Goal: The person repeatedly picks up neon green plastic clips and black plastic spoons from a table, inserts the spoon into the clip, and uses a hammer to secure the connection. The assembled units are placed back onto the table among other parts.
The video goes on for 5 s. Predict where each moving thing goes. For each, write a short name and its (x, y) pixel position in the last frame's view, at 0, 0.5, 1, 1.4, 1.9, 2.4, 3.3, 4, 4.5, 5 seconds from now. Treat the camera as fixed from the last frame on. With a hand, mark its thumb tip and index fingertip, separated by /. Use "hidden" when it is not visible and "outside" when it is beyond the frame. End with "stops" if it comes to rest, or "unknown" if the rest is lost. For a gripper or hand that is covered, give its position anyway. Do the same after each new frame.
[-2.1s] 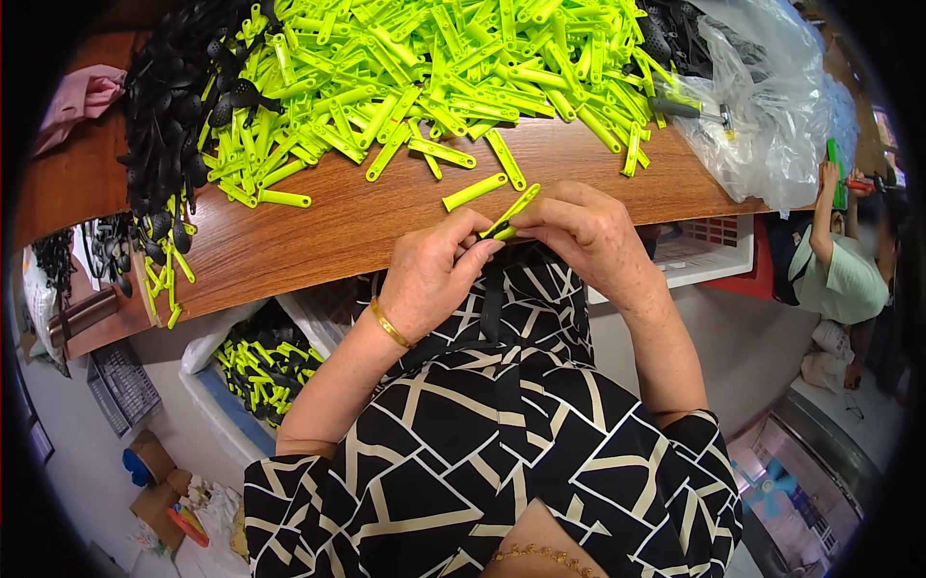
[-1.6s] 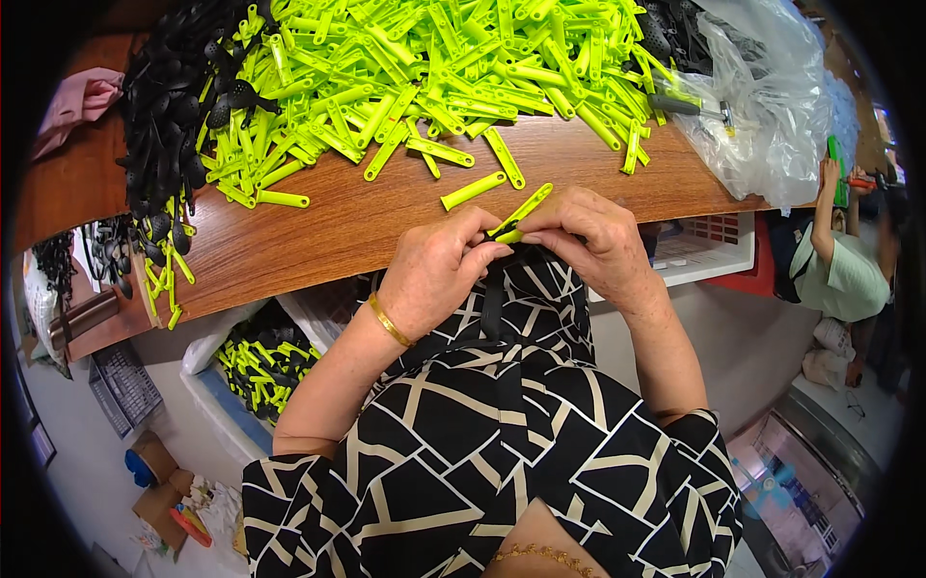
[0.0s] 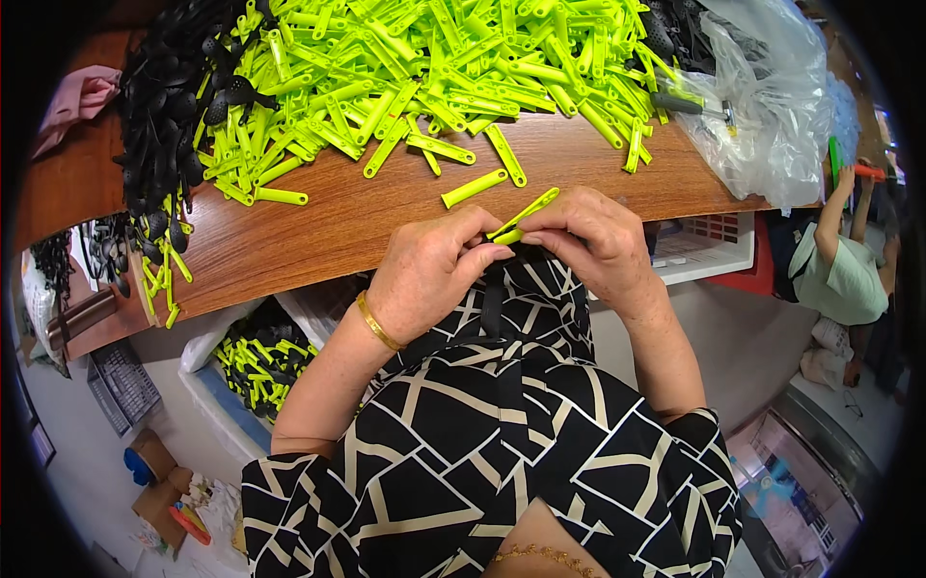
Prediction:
small hammer with black grip: (690, 107) (690, 107) (690, 107) (690, 107) (690, 107) (690, 107) (701, 112) (741, 177) (580, 261) (606, 214)
black slotted spoon with green handle: (499, 230) (499, 231) (510, 229) (504, 234) (483, 230) (501, 234) (466, 244) (485, 245) stops
neon green handle clip: (514, 236) (515, 232) (537, 227) (570, 197) (578, 150) stops
left hand: (500, 252)/(493, 236) (504, 249)/(495, 238) (505, 249)/(501, 238) (501, 249)/(504, 236) (484, 245)/(485, 235) (500, 249)/(496, 233) (471, 255)/(478, 253) (493, 257)/(502, 247) (498, 254)/(506, 247) (494, 254)/(499, 244)
right hand: (536, 238)/(536, 224) (530, 232)/(538, 218) (534, 232)/(546, 210) (581, 199)/(584, 180) (585, 158)/(600, 130) (512, 240)/(515, 235) (666, 97)/(658, 98) (718, 204)/(733, 168) (609, 280)/(602, 253) (630, 247)/(632, 212)

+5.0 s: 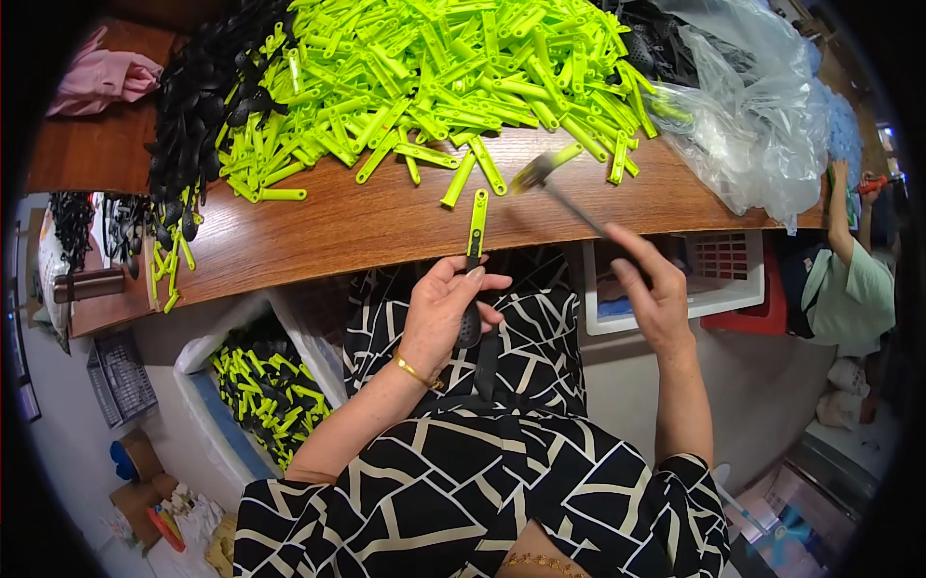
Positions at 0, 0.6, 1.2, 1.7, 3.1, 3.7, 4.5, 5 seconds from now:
small hammer with black grip: (586, 220) (683, 141) (683, 141) (683, 141) (704, 158) (538, 249) (707, 145) (694, 142)
black slotted spoon with green handle: (473, 260) (489, 269) (485, 256) (478, 272) (458, 272) (461, 264) (358, 321) hidden
neon green handle clip: (561, 156) (551, 162) (491, 258) (485, 266) (458, 226) (459, 223) (368, 304) hidden
left hand: (477, 268)/(484, 261) (487, 282)/(490, 264) (487, 282)/(488, 253) (486, 280)/(487, 267) (459, 259)/(478, 269) (467, 263)/(482, 265) (357, 326)/(360, 310) (261, 373)/(238, 374)
right hand: (619, 261)/(618, 222) (587, 173)/(586, 151) (510, 255)/(503, 241) (500, 260)/(498, 250) (684, 201)/(700, 179) (586, 290)/(576, 253) (703, 153)/(705, 139) (638, 159)/(624, 148)

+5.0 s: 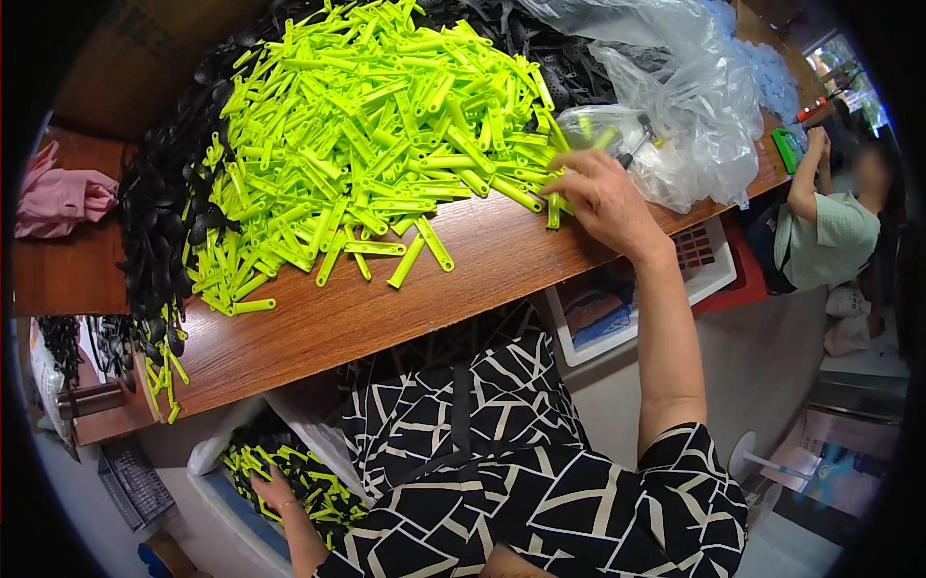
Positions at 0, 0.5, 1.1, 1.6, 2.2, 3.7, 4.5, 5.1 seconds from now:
black slotted spoon: hidden hidden (223, 228) (226, 231) (226, 218) (446, 383) (420, 330) (424, 309)
neon green handle clip: hidden hidden hidden hidden (519, 191) (451, 307) (428, 260) (432, 244)
left hand: (271, 466)/(249, 470) (287, 270)/(285, 237) (202, 230)/(208, 196) (232, 237)/(228, 225) (236, 225)/(229, 213) (454, 352)/(459, 334) (424, 295)/(429, 280) (429, 285)/(432, 270)
right hand: (571, 196)/(555, 189) (520, 208)/(506, 187) (539, 197)/(527, 173) (533, 193)/(525, 168) (523, 200)/(518, 186) (481, 305)/(464, 305) (557, 186)/(558, 174) (545, 201)/(541, 187)

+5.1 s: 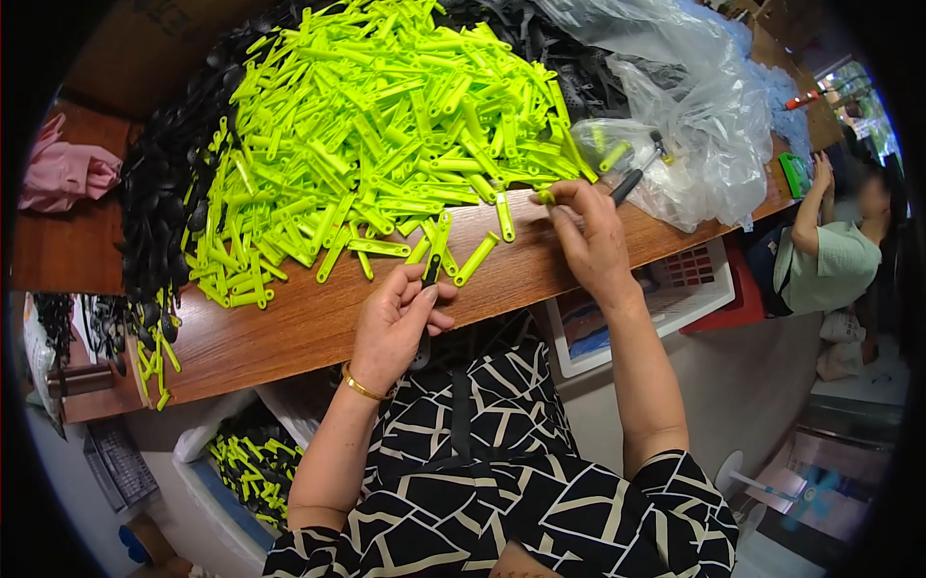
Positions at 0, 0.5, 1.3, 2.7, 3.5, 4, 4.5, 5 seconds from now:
small hammer with black grip: (635, 175) (635, 175) (635, 175) (635, 175) (671, 186) (528, 323) (482, 340) (523, 327)
black slotted spoon: (425, 311) (440, 306) (460, 319) (459, 341) (429, 381) (446, 380) (444, 384) (432, 375)
neon green handle clip: (438, 246) (443, 238) (476, 258) (480, 302) (420, 313) (426, 303) (434, 299) (424, 302)
neon green handle clip: (557, 195) (517, 259) (487, 266) (482, 301) (420, 311) (426, 302) (434, 298) (423, 301)
left hand: (433, 288)/(437, 272) (445, 285)/(446, 262) (472, 303)/(476, 286) (471, 330)/(474, 326) (422, 338)/(443, 351) (442, 337)/(456, 336) (444, 337)/(459, 337) (432, 347)/(441, 340)
right hand: (555, 211)/(553, 197) (492, 273)/(492, 248) (480, 275)/(475, 245) (476, 318)/(464, 281) (651, 209)/(658, 197) (564, 348)/(556, 320) (538, 351)/(519, 324) (557, 353)/(550, 326)

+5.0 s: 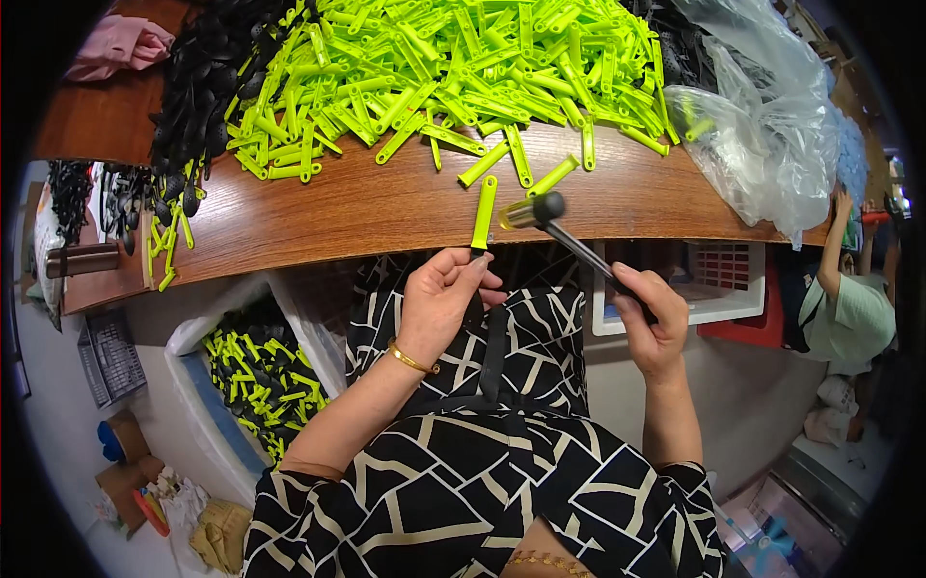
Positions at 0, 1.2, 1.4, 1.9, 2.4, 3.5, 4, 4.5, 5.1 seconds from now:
small hammer with black grip: (590, 257) (707, 128) stops
black slotted spoon: hidden hidden hidden hidden (255, 56) (510, 137) (507, 176) (475, 310) (477, 299)
neon green handle clip: hidden hidden hidden (652, 87) (623, 111) (617, 126) (616, 166) (522, 262) (487, 223)
left hand: (482, 260)/(491, 257) (258, 379)/(234, 384) (218, 330)/(194, 333) (255, 94)/(248, 67) (266, 53)/(258, 49) (513, 151)/(531, 108) (508, 192)/(527, 153) (496, 291)/(515, 287) (488, 266)/(499, 258)
right hand: (613, 297)/(617, 265) (698, 131)/(701, 113) (632, 93)/(621, 74) (662, 86)/(654, 81) (610, 108)/(618, 100) (602, 135)/(602, 116) (593, 174)/(589, 154) (538, 272)/(513, 262) (688, 131)/(683, 118)

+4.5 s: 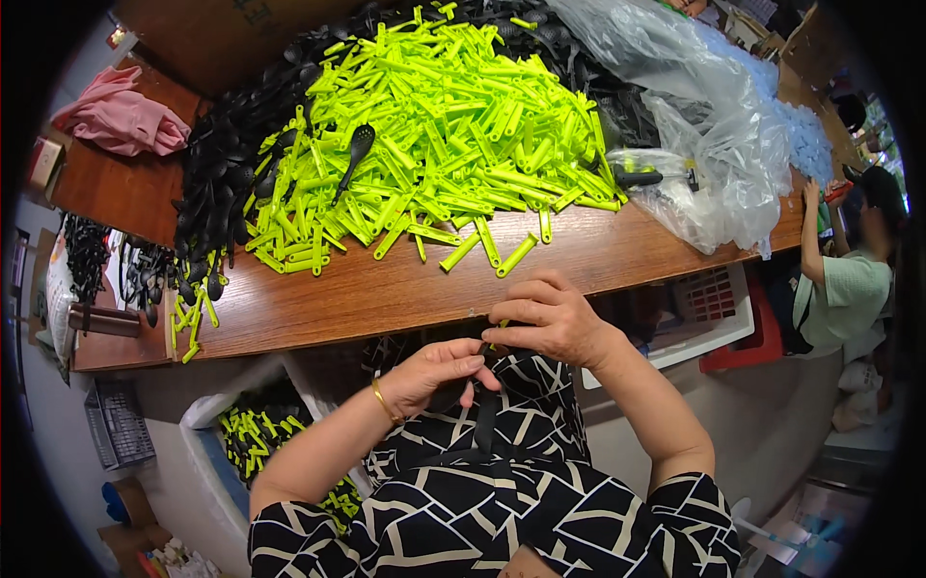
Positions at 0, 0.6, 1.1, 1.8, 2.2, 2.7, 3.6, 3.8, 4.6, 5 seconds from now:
small hammer with black grip: (653, 178) (651, 174) (675, 198) (553, 316) (537, 327) (666, 212) (645, 201) stops
black slotted spoon: (466, 373) (469, 366) (462, 364) (480, 343) (480, 362) (474, 366) (474, 365) (470, 368) (478, 354) (477, 354)
neon green handle clip: (501, 329) (472, 301) (463, 298) (481, 294) (481, 290) (482, 302) (478, 301) (479, 303) (497, 311) (499, 313)
neon green handle clip: hidden hidden hidden hidden hidden hidden (538, 193) (531, 195) (494, 329) (492, 332)
left hand: (482, 356)/(499, 352) (475, 337)/(486, 330) (469, 333)/(476, 326) (484, 332)/(496, 332) (485, 330)/(498, 328) (481, 341)/(487, 330) (479, 338)/(484, 327) (477, 339)/(483, 327) (490, 346)/(493, 340) (493, 352)/(495, 343)
right hand: (514, 336)/(491, 330) (632, 188)/(628, 177) (661, 197)/(664, 202) (594, 348)/(589, 317) (580, 353)/(571, 328) (669, 234)/(670, 214) (543, 205)/(541, 192) (542, 201)/(544, 192) (513, 324)/(503, 315) (508, 327)/(498, 318)

